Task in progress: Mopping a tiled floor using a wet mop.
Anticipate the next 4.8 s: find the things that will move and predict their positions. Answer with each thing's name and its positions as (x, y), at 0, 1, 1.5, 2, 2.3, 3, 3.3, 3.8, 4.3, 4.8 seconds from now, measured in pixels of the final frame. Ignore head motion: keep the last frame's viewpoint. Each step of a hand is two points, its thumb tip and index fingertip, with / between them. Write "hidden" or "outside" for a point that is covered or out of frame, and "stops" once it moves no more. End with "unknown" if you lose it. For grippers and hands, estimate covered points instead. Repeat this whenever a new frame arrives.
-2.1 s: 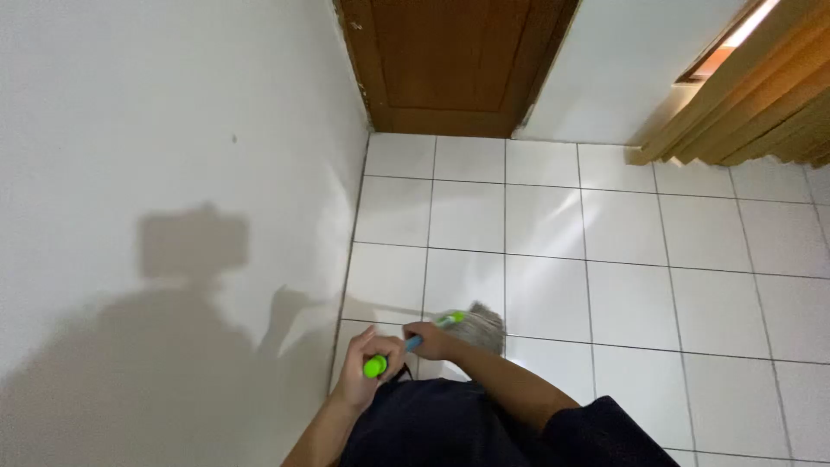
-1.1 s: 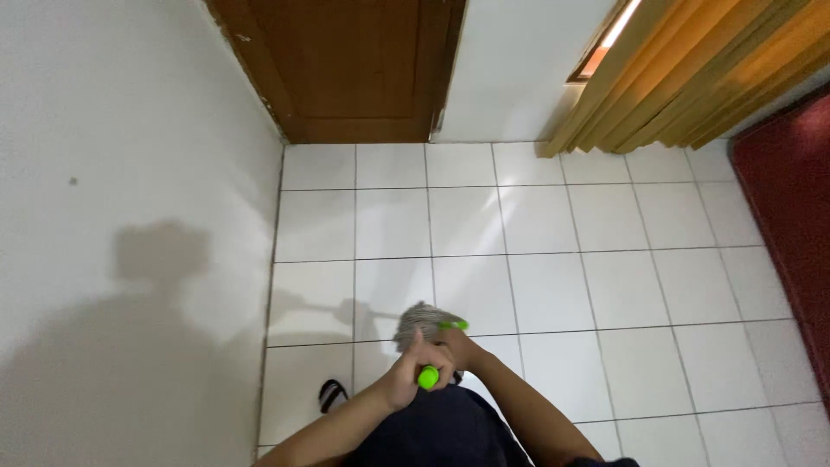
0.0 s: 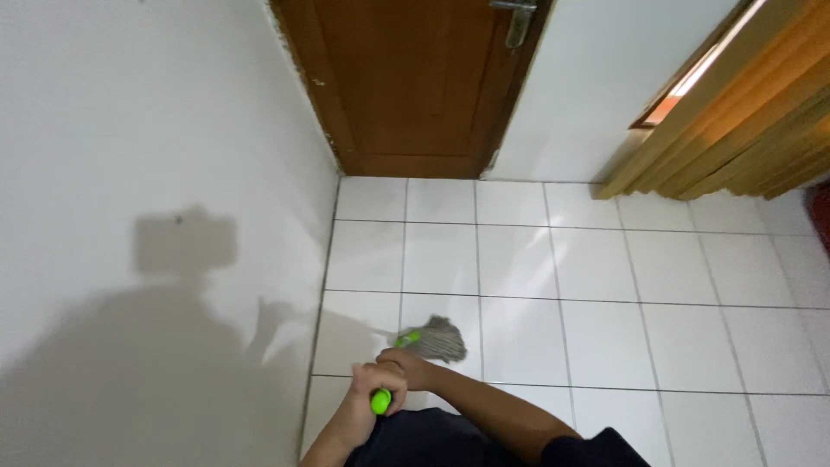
string mop with blue and green handle: (415, 339) (485, 349) (581, 371) (452, 313) (344, 286) (421, 298) (528, 314) (541, 295) (367, 258) (332, 270)
left hand: (353, 367)/(388, 415) (478, 379)/(466, 403) (516, 358)/(510, 398) (424, 347)/(405, 385) (378, 340)/(364, 369) (438, 320)/(431, 342) (498, 311)/(487, 346) (479, 301)/(471, 333) (377, 284)/(376, 331) (364, 316)/(359, 349)
right hand: (379, 380)/(384, 377) (466, 386)/(468, 388) (521, 379)/(532, 385) (423, 357)/(427, 352) (340, 336)/(353, 333) (425, 338)/(428, 337) (496, 347)/(500, 347) (475, 327)/(489, 336) (354, 318)/(374, 313) (344, 338)/(363, 325)

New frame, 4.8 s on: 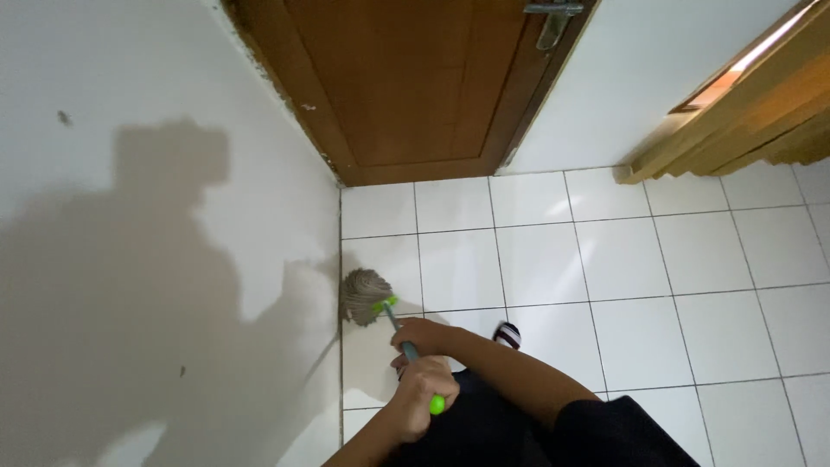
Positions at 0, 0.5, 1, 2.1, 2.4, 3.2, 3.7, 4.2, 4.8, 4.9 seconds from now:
string mop with blue and green handle: (384, 306) (529, 294) (619, 272) (369, 237) (455, 225) (616, 207) (428, 170) (389, 191) (571, 182) (593, 186)
left hand: (446, 385)/(435, 412) (541, 311)/(532, 361) (533, 261)/(537, 316) (432, 255)/(411, 291) (502, 229)/(483, 261) (585, 219)/(573, 237) (454, 212)/(442, 232) (475, 229)/(470, 246) (623, 212)/(599, 255) (619, 223)/(592, 249)
right hand: (395, 369)/(414, 354) (511, 338)/(511, 330) (550, 307)/(551, 305) (380, 299)/(397, 293) (453, 270)/(455, 275) (551, 254)/(566, 261) (400, 250)/(419, 247) (387, 268)/(398, 265) (541, 245)/(552, 249) (554, 245)/(567, 249)

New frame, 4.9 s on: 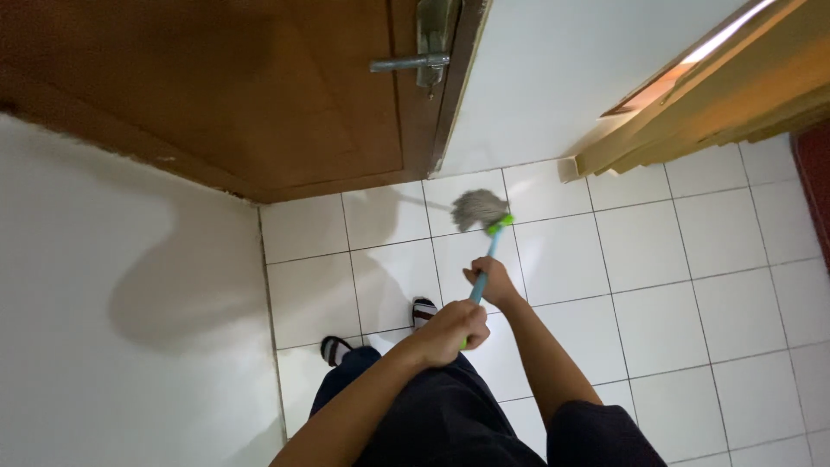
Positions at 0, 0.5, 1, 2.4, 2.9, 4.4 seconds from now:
string mop with blue and green handle: (495, 230) (430, 249) (224, 306) (531, 340) (332, 344) (497, 410)
left hand: (488, 321)/(456, 348) (364, 344)/(347, 385) (171, 437)/outside (465, 432)/outside outside (419, 464)/outside
right hand: (464, 274)/(477, 279) (389, 294)/(402, 295) (235, 378)/(246, 367) (457, 363)/(466, 356) (313, 377)/(329, 373) (443, 397)/(452, 402)

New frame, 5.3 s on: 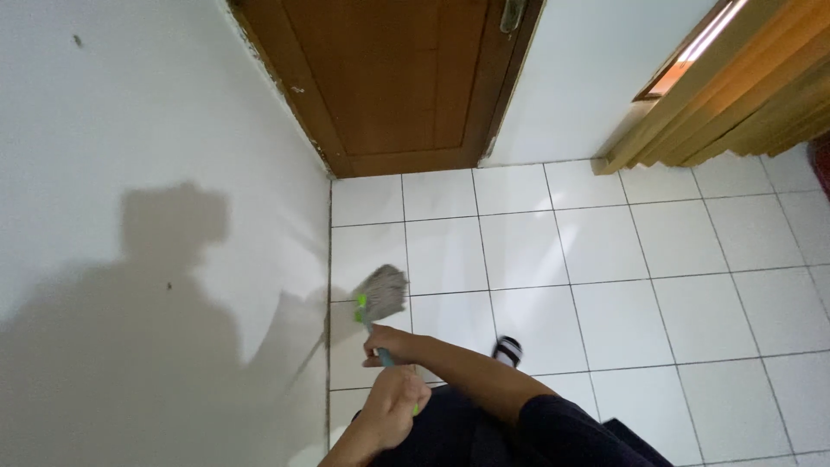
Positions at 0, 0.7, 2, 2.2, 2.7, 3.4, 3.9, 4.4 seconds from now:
string mop with blue and green handle: (367, 307) (462, 333) (393, 374) (339, 408) (457, 398) (622, 413) (489, 409) (346, 461)
left hand: (413, 371)/(404, 415) (475, 410)/(475, 445) outside outside outside (574, 441)/outside outside outside
right hand: (365, 368)/(375, 361) (451, 375)/(461, 372) (374, 430)/(385, 423) (351, 457)/(365, 448) (443, 429)/(458, 433) (556, 420)/(560, 419) (440, 446)/(454, 444) outside

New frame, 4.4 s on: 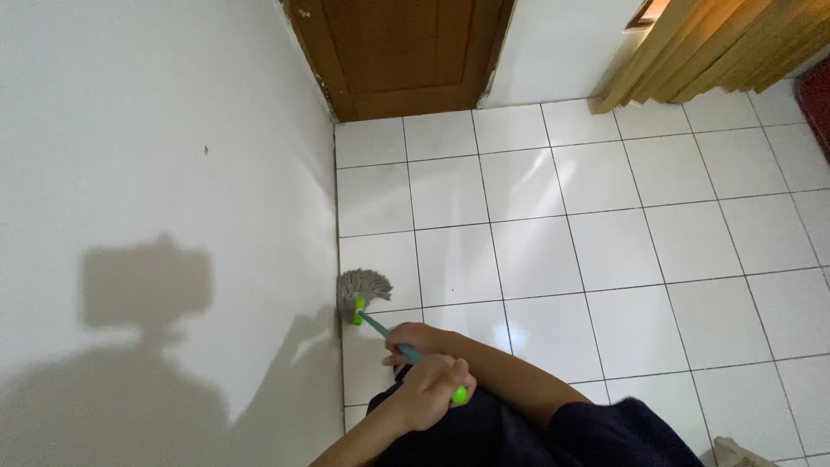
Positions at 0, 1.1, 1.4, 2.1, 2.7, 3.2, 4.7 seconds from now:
string mop with blue and green handle: (361, 310) (618, 317) (576, 321) (359, 355) (544, 342) (636, 356) (502, 405)
left hand: (461, 359)/(450, 407) (577, 327)/(563, 375) (504, 335)/(511, 390) (469, 429)/outside (583, 388)/(569, 441) (579, 375)/(573, 427) outside
right hand: (387, 367)/(398, 355) (565, 345)/(564, 341) (518, 350)/(511, 347) (395, 402)/(395, 402) (521, 362)/(527, 373) (571, 377)/(573, 371) (488, 441)/(499, 437)

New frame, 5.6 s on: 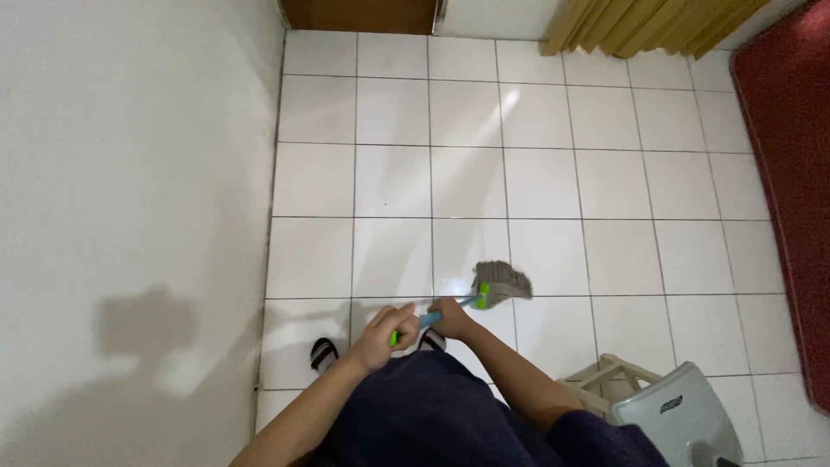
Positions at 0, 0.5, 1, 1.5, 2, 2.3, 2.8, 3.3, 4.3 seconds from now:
string mop with blue and green handle: (481, 296) (285, 305) (263, 325) (441, 324) (507, 334) (436, 333) (238, 340) (369, 313) (439, 303)
left hand: (412, 304)/(392, 347) (271, 383)/(279, 382) (265, 422)/(252, 440) (427, 383)/(410, 406) (452, 367)/(424, 404) (360, 383)/(349, 426) (287, 423)/(270, 463) (329, 372)/(317, 409) (370, 338)/(354, 385)
right hand: (431, 322)/(433, 321) (278, 355)/(294, 356) (288, 369)/(298, 366) (426, 354)/(429, 355) (449, 346)/(463, 354) (383, 357)/(398, 362) (272, 387)/(281, 381) (364, 344)/(370, 345) (394, 332)/(399, 335)

